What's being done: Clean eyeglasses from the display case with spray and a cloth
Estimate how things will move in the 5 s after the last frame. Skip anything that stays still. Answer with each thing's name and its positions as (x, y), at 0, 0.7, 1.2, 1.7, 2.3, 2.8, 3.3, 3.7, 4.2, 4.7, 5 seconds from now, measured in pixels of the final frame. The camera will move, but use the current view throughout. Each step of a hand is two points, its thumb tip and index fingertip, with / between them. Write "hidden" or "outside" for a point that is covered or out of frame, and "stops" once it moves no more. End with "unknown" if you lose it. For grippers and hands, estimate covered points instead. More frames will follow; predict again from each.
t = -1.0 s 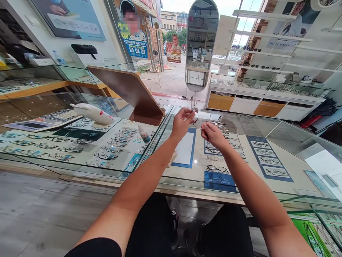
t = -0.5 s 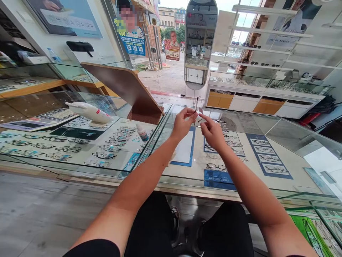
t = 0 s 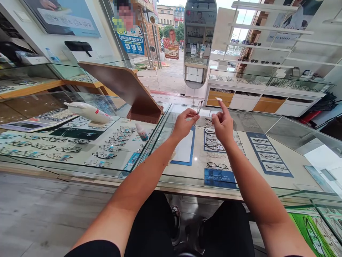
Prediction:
round thin-framed eyeglasses: (199, 111) (202, 116) (205, 114) (209, 111) (204, 116) (197, 120) (198, 120) (203, 116) (208, 113) stops
small spray bottle: (142, 133) (142, 133) (142, 133) (147, 123) (180, 120) (181, 122) (183, 123) (187, 128) (169, 116) (171, 119) (174, 123)
left hand: (201, 115)/(196, 117) (205, 119)/(200, 118) (174, 118)/(168, 111) (155, 124)/(152, 121) (174, 98)/(181, 120) (176, 101)/(183, 124) (187, 106)/(187, 125) (194, 114)/(189, 130) (175, 117)/(173, 113) unknown
right hand: (213, 115)/(216, 100) (197, 124)/(196, 119) (201, 121)/(199, 114) (204, 117)/(202, 111) (201, 121)/(198, 120) (197, 125)/(194, 129) (198, 122)/(192, 126) (202, 116)/(195, 119) (207, 114)/(201, 115) stops

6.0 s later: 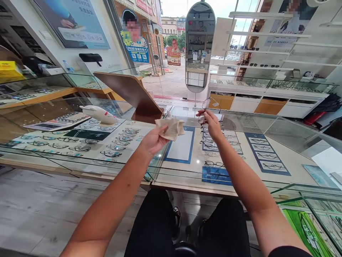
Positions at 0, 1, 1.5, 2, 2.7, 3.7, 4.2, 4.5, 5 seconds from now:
round thin-framed eyeglasses: (205, 112) (195, 116) (193, 119) (194, 119) (193, 119) (194, 121) stops
beige cleaning cloth: (170, 128) (186, 116) (190, 114) (194, 111) (193, 113) (188, 117) stops
left hand: (168, 122)/(169, 121) (183, 104)/(180, 110) (188, 105)/(185, 112) (192, 111)/(188, 102) (192, 110)/(190, 105) (195, 114)/(191, 117) (193, 118)/(192, 116) (196, 118)/(193, 116) (191, 113)/(190, 117)
right hand: (203, 112)/(198, 113) (194, 116)/(190, 124) (191, 119)/(189, 127) (191, 118)/(189, 126) (191, 118)/(189, 127) (191, 120)/(189, 130) (197, 118)/(195, 129) stops

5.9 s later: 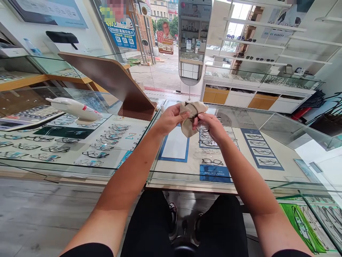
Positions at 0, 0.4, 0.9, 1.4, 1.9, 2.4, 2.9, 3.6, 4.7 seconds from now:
round thin-framed eyeglasses: (197, 116) (194, 119) (195, 117) (196, 116) (191, 119) (203, 109) (201, 108) (197, 111) (201, 109)
beige cleaning cloth: (191, 115) (188, 115) (189, 115) (190, 115) (188, 116) (191, 118) (192, 122) (195, 128) (196, 125)
left hand: (193, 113)/(191, 113) (195, 107)/(190, 116) (198, 115)/(193, 113) (191, 110)/(190, 114) (191, 104)/(189, 116) (187, 101)/(189, 111) unknown
right hand: (197, 114)/(194, 126) (192, 117)/(190, 129) (194, 116)/(191, 127) (195, 115)/(192, 125) (191, 119)/(188, 129) (204, 107)/(199, 115) (203, 106)/(194, 112) (198, 111)/(187, 114) (203, 108)/(195, 112)

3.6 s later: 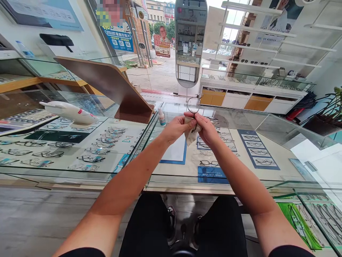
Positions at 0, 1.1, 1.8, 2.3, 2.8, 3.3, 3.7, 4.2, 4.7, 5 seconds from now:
round thin-framed eyeglasses: (193, 114) (197, 111) (196, 112) (197, 112) (199, 111) (199, 113) (198, 112) (199, 111) (196, 112) (210, 103)
beige cleaning cloth: (192, 131) (193, 128) (194, 128) (191, 127) (195, 128) (194, 130) (192, 128) (195, 128) (193, 129) (183, 120)
left hand: (198, 121)/(195, 126) (204, 130)/(198, 125) (196, 113)/(194, 124) (201, 119)/(196, 122) (204, 123)/(200, 122) (199, 116)/(197, 125) (204, 121)/(198, 121) (203, 121)/(199, 123) (192, 109)/(195, 119) (178, 100)/(182, 113)
right hand: (194, 114)/(184, 116) (199, 110)/(192, 114) (197, 112)/(187, 114) (196, 111)/(185, 112) (200, 111)/(190, 111) (199, 112)/(191, 113) (198, 112)/(189, 113) (199, 110)/(193, 112) (197, 112)/(189, 113) (212, 102)/(204, 103)

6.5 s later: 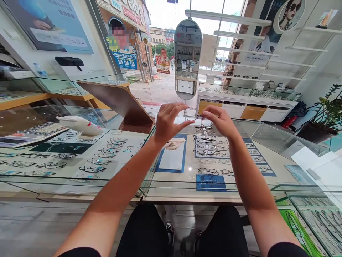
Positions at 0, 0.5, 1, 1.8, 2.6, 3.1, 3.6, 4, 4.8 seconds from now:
round thin-framed eyeglasses: (199, 116) (203, 77) (202, 79) (204, 78) (205, 78) (205, 80) (206, 79) (206, 79) (199, 77)
left hand: (196, 122)/(188, 107) (200, 91)/(180, 68) (196, 89)/(181, 72) (194, 86)/(179, 71) (196, 90)/(179, 71) (198, 91)/(182, 73) (200, 89)/(183, 74) (199, 89)/(183, 73) (191, 88)/(178, 72)
right hand: (203, 112)/(203, 119) (212, 92)/(221, 71) (215, 91)/(221, 74) (219, 93)/(223, 66) (218, 92)/(220, 72) (218, 93)/(218, 74) (218, 93)/(218, 74) (218, 92)/(219, 73) (215, 89)/(218, 68)

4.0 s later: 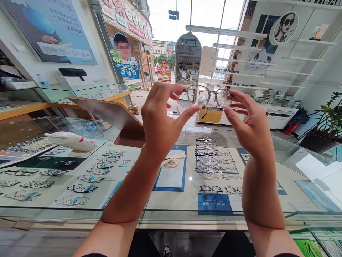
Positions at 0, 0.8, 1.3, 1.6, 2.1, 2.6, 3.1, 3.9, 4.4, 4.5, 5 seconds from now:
round thin-framed eyeglasses: (211, 96) (204, 95) (205, 96) (205, 93) (203, 93) (206, 94) (206, 94) (201, 95) (202, 96) stops
left hand: (204, 108)/(185, 91) (195, 107)/(179, 89) (198, 108)/(183, 91) (193, 105)/(180, 84) (192, 105)/(180, 86) (196, 108)/(184, 88) (194, 108)/(181, 89) (193, 107)/(175, 87) (195, 108)/(177, 86) (195, 108)/(177, 86) (192, 107)/(177, 85)
right hand: (225, 110)/(225, 90) (222, 109)/(224, 85) (221, 109)/(221, 90) (220, 107)/(226, 86) (219, 107)/(224, 87) (220, 108)/(223, 87) (220, 106)/(226, 86) (219, 106)/(223, 84) (232, 99)/(223, 89) stops

